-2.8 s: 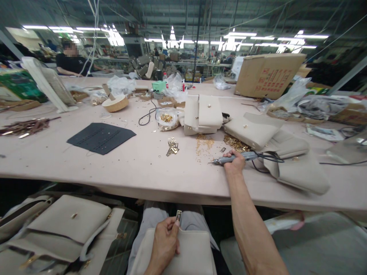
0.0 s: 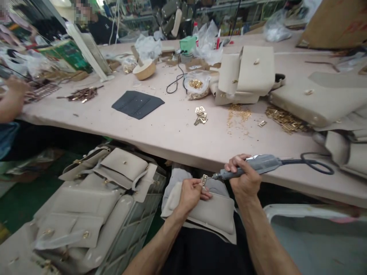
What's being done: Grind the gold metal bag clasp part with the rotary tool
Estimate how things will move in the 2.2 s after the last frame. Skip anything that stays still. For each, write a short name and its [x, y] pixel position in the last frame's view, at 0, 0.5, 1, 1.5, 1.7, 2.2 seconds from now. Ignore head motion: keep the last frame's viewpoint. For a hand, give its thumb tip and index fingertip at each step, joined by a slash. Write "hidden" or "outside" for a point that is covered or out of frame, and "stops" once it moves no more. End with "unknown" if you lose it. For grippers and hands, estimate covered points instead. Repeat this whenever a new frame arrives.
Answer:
gold metal bag clasp: [204, 180] [208, 178] [208, 178] [210, 183] [212, 185] [210, 189]
left hand: [208, 181]/[208, 185] [210, 178]/[211, 182] [211, 180]/[212, 182] [214, 183]/[217, 185] [216, 182]/[217, 182] [215, 184]/[211, 179]
right hand: [237, 160]/[245, 161] [230, 161]/[238, 161] [229, 161]/[236, 162] [229, 164]/[235, 167] [230, 165]/[235, 166] [229, 168]/[235, 168]

